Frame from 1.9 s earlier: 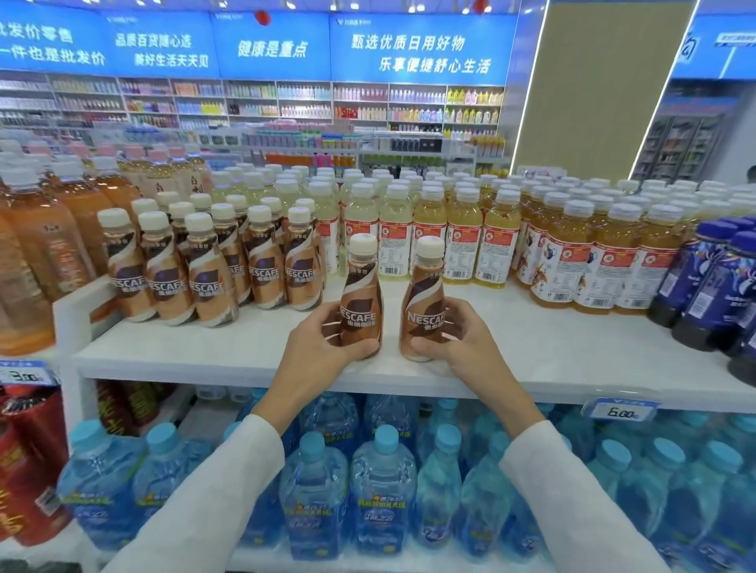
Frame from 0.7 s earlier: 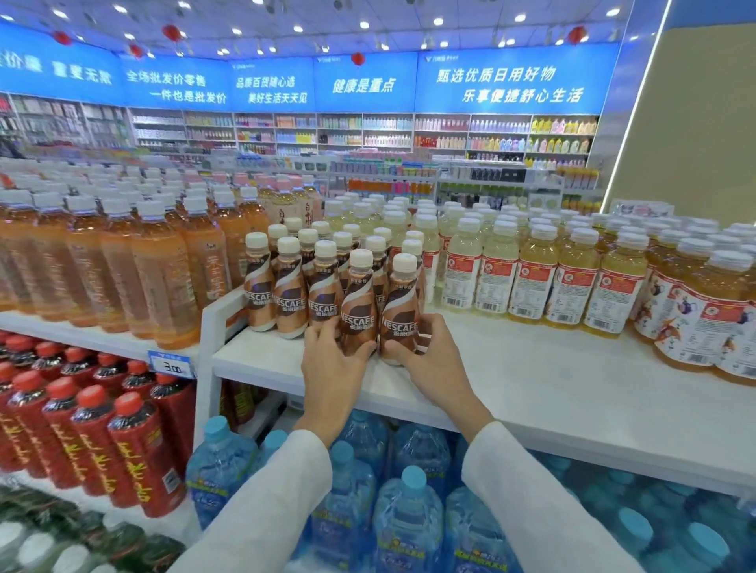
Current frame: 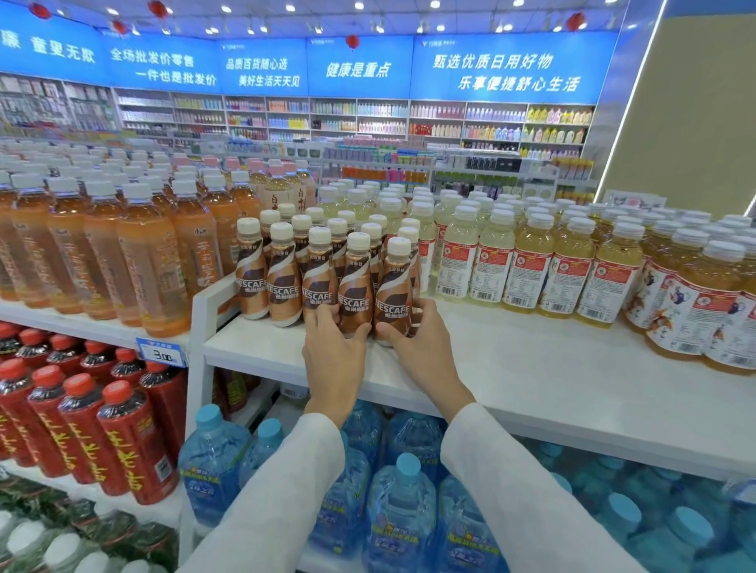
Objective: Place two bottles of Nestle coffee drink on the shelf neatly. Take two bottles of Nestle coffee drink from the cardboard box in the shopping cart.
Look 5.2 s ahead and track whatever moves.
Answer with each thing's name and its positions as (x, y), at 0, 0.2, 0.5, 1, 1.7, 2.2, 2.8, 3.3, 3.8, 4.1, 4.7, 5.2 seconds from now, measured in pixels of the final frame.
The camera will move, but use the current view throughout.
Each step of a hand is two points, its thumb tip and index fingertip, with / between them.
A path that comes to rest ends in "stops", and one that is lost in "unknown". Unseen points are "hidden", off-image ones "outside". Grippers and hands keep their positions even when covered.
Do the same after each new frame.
left hand: (368, 321)/(342, 310) (368, 322)/(342, 308) (370, 325)/(339, 309) (338, 405)/(315, 387) outside outside outside outside outside outside outside outside
right hand: (379, 325)/(408, 302) (378, 324)/(406, 307) (376, 325)/(407, 307) (404, 407)/(415, 378) outside outside outside outside outside outside outside outside

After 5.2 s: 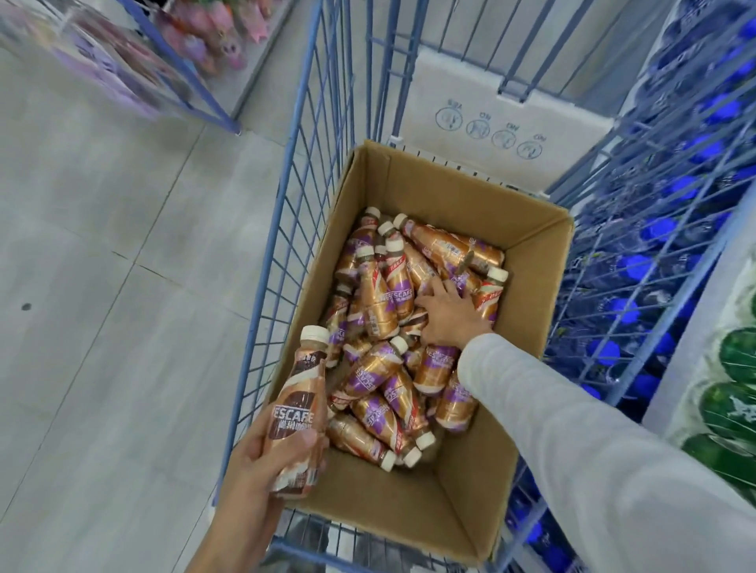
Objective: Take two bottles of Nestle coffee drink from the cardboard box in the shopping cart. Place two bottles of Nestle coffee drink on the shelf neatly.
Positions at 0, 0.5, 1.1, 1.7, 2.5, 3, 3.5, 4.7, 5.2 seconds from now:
brown-label Nescafe bottle: (299, 416) (312, 425) hidden hidden hidden hidden hidden hidden hidden
brown-label Nescafe bottle: (419, 321) (438, 315) outside hidden hidden hidden hidden hidden hidden
left hand: (321, 454)/(312, 404) (340, 461)/(325, 396) outside/(397, 509) unknown
right hand: (421, 336)/(417, 303) (419, 327)/(428, 294) (599, 569)/(575, 441) unknown

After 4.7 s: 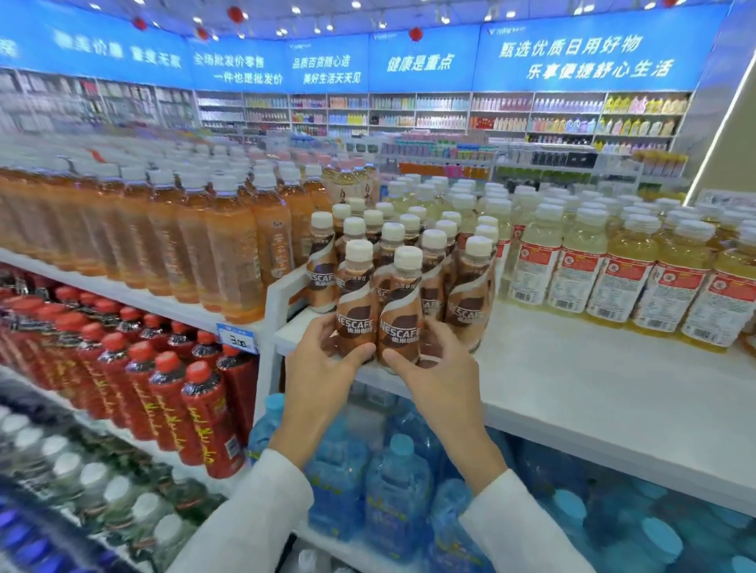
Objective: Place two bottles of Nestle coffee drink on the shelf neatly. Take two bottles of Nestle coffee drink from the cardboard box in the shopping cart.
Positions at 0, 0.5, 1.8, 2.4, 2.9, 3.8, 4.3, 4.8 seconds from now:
brown-label Nescafe bottle: (357, 304) (303, 279) stops
brown-label Nescafe bottle: (400, 311) (339, 287) stops
left hand: (369, 345)/(345, 314) (314, 316)/(293, 300) (314, 329)/(289, 307) outside outside outside outside outside
right hand: (382, 349)/(408, 314) (323, 318)/(358, 292) (316, 327)/(361, 293) outside/(269, 556) outside outside outside outside

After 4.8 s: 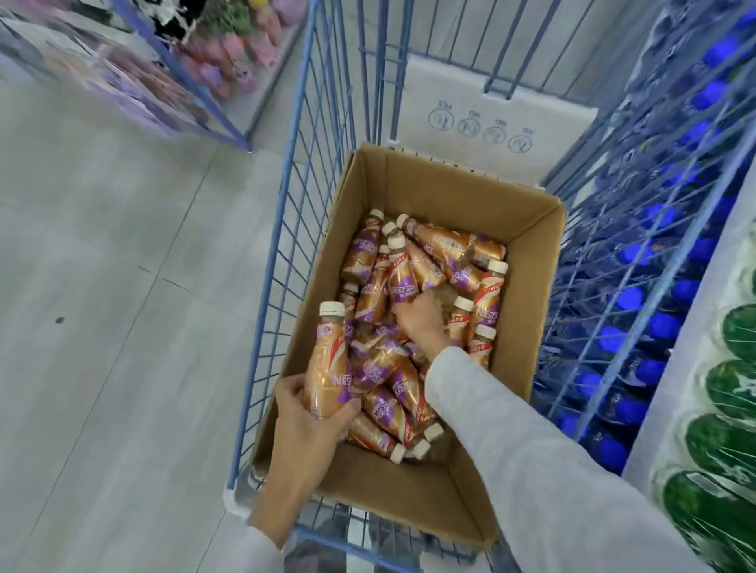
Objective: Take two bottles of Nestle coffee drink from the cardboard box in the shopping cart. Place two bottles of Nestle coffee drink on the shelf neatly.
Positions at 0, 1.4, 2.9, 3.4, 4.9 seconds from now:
right hand: (392, 308)/(417, 298) outside unknown

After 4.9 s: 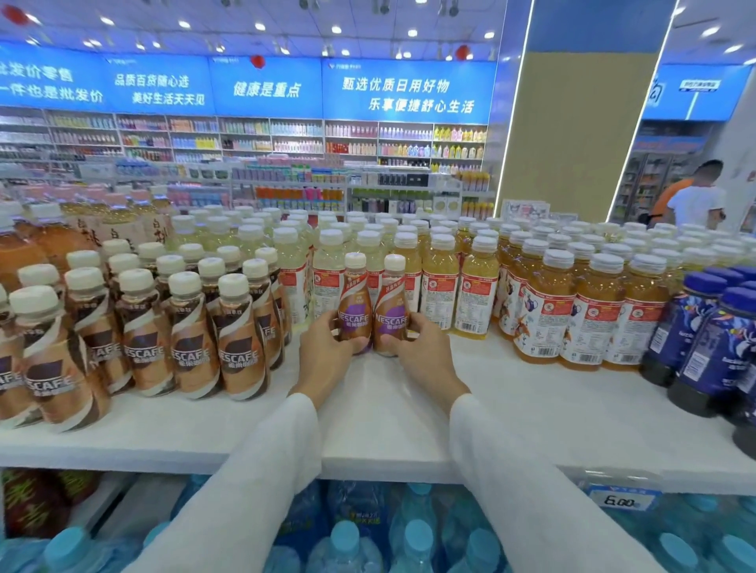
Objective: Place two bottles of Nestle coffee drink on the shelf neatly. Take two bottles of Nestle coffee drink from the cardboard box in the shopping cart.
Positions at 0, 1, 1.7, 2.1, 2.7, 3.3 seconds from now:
left hand: (369, 342)/(347, 313) (367, 337)/(343, 312) (318, 483)/(297, 451) outside unknown
right hand: (380, 340)/(394, 314) (378, 333)/(398, 302) (454, 470)/(450, 428) outside outside unknown

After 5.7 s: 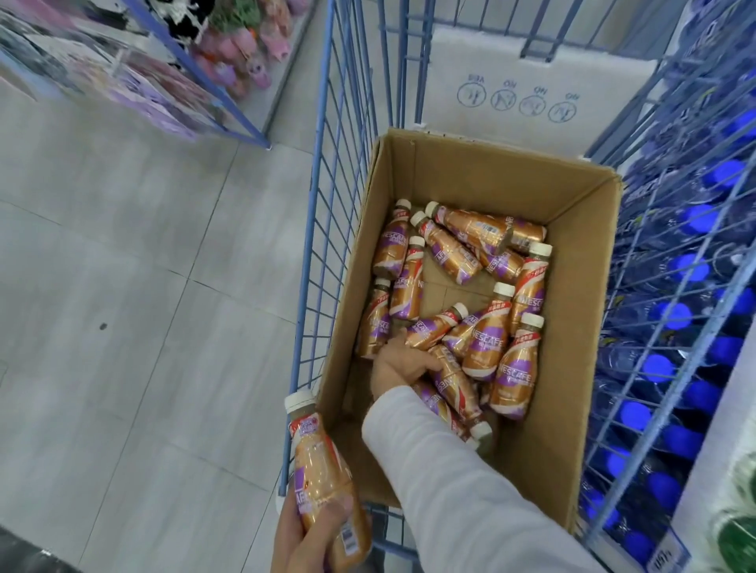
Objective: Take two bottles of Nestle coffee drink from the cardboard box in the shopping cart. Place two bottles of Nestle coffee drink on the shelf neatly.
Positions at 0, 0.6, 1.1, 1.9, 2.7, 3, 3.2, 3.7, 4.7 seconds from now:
purple-label Nescafe bottle: hidden (302, 519) outside hidden hidden hidden hidden hidden hidden
purple-label Nescafe bottle: (428, 332) (456, 408) hidden hidden hidden hidden hidden hidden hidden
right hand: (399, 331)/(422, 360) (452, 441)/(451, 402) outside unknown

